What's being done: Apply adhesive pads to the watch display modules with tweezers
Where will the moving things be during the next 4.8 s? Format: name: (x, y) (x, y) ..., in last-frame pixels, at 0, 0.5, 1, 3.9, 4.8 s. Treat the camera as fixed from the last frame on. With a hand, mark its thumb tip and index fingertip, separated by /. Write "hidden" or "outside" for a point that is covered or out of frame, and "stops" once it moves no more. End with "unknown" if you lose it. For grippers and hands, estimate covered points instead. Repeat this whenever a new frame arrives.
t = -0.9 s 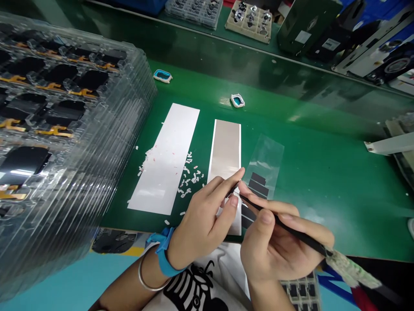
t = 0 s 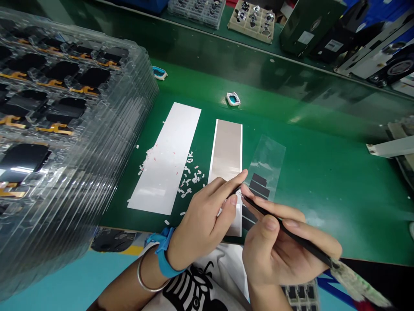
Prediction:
black tweezers with taped handle: (312, 248) (310, 246) (313, 248) hidden (243, 214)
watch display module: (234, 191) (234, 191) (234, 193) hidden outside
watch display module: (23, 163) (23, 163) (23, 163) outside (180, 194)
left hand: (234, 197)/(250, 170) (234, 198)/(249, 171) (235, 198)/(250, 172) (48, 164)/(37, 158) (190, 196)/(192, 194)
right hand: (262, 211)/(292, 221) (258, 213)/(283, 225) (262, 211)/(289, 225) unknown

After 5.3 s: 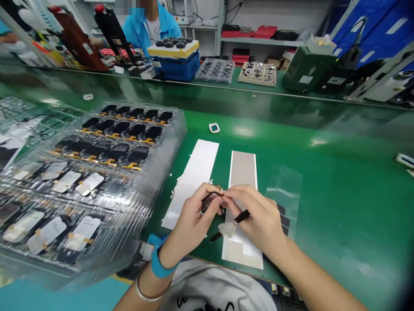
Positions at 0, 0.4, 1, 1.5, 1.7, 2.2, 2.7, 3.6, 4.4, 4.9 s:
black tweezers with taped handle: (238, 219) (232, 224) (244, 191) (239, 199) (236, 201) (296, 241) (262, 299) (272, 242) (270, 238) (272, 233)
watch display module: (213, 198) (213, 204) (212, 201) (211, 202) (211, 201) (228, 225) (232, 242) (230, 240) (230, 239) (233, 237)
left hand: (221, 197)/(224, 198) (221, 200)/(224, 202) (212, 197)/(211, 200) (215, 199)/(213, 200) (215, 199)/(213, 201) (230, 223)/(230, 231) (235, 239)/(234, 243) (233, 238)/(233, 243) (234, 238)/(235, 242) (238, 241)/(236, 238)
right hand: (230, 198)/(223, 196) (229, 201)/(221, 198) (216, 195)/(216, 204) (219, 199)/(219, 204) (217, 201)/(218, 205) (285, 235)/(272, 240) (254, 277)/(232, 269) (239, 241)/(238, 249) (237, 240)/(239, 246) (238, 242)/(245, 250)

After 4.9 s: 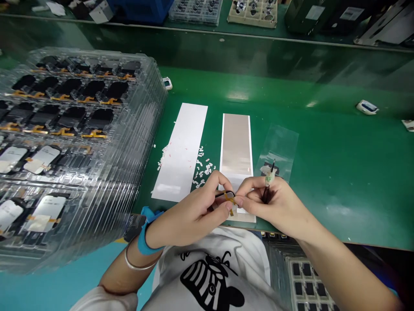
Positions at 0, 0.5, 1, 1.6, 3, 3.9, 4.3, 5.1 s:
black tweezers with taped handle: (267, 190) (265, 184) (263, 182) (261, 183) (287, 209) (302, 202) (299, 200) (341, 192)
watch display module: (226, 199) (226, 196) (224, 195) (223, 194) (222, 204) (232, 189) stops
beige adhesive pad: hidden hidden hidden hidden (239, 215) (237, 191) (236, 190) hidden
left hand: (232, 201)/(230, 199) (233, 202)/(231, 197) (231, 199)/(229, 194) (228, 200)/(228, 194) (225, 207)/(230, 202) (233, 183)/(233, 184) (231, 184)/(234, 186) (234, 181)/(231, 185)
right hand: (232, 203)/(239, 209) (233, 197)/(238, 204) (230, 202)/(236, 203) (228, 197)/(234, 201) (257, 204)/(255, 206) (272, 191)/(284, 195) (268, 191)/(281, 195) (304, 184)/(324, 186)

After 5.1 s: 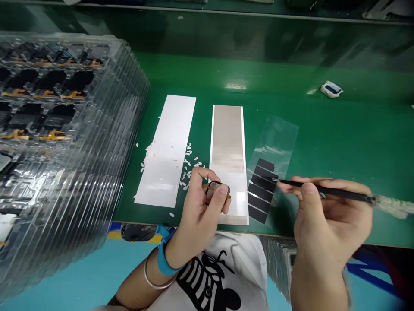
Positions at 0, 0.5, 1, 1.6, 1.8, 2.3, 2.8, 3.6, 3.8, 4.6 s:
black tweezers with taped handle: (346, 194) (257, 248) (255, 248) (362, 196) (352, 179) (338, 167) (376, 179) (310, 216) (307, 214) (302, 214)
watch display module: (218, 191) (226, 203) (227, 203) (228, 198) (241, 201) (252, 206) (247, 204) (228, 179) stops
small black adhesive pad: hidden hidden hidden hidden (279, 169) (279, 169) (283, 169) (232, 183) (231, 181) hidden
left hand: (223, 183)/(220, 187) (229, 198)/(226, 195) (235, 197)/(230, 197) (238, 198)/(233, 194) (248, 203)/(249, 205) (255, 208)/(262, 205) (255, 203)/(265, 199) (231, 186)/(237, 147) stops
right hand: (302, 184)/(326, 186) (259, 235)/(239, 231) (254, 237)/(241, 237) (303, 182)/(313, 179) (301, 169)/(313, 173) (295, 163)/(309, 165) (323, 169)/(344, 174) (252, 192)/(283, 199) stops

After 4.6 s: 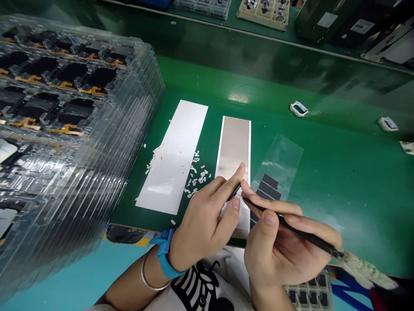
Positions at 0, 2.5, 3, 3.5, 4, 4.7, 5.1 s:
black tweezers with taped handle: (314, 239) hidden (237, 239) (228, 203) (238, 171) (235, 174) (238, 178)
watch display module: (234, 192) (33, 165) stops
watch display module: hidden outside (193, 194) (198, 187) (193, 184) (195, 184) (197, 186)
left hand: (238, 198)/(249, 162) outside (202, 193)/(204, 192) (207, 183)/(209, 185) (202, 182)/(198, 181) (200, 180)/(199, 181) (204, 179)/(199, 179)

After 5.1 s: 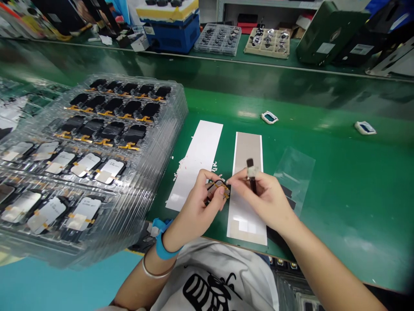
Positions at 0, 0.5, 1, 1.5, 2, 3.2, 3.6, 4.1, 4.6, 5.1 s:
black tweezers with taped handle: (253, 183) (290, 231) (299, 237) (290, 232) (328, 230) (273, 239) (324, 252) (306, 241) (288, 228) (291, 228)
watch display module: (218, 190) (234, 216) (233, 215) (238, 251) (237, 208) (240, 209) (244, 214) stops
beige adhesive pad: hidden hidden (239, 231) (237, 224) (257, 206) (295, 196) (273, 206) (266, 181) (251, 181) (239, 196)
left hand: (223, 184)/(219, 185) (237, 217)/(238, 218) (236, 216)/(237, 217) (234, 252)/(244, 248) (244, 204)/(239, 203) (244, 206)/(247, 206) (249, 217)/(246, 221) (244, 213)/(244, 222) (240, 205)/(238, 215) (237, 206)/(240, 211)
right hand: (235, 180)/(232, 188) (261, 226)/(259, 227) (267, 227)/(267, 230) (262, 223)/(262, 226) (301, 213)/(309, 219) (269, 236)/(252, 232) (279, 218)/(281, 213) (264, 216)/(262, 216) (262, 211)/(259, 213) (255, 214)/(253, 217)

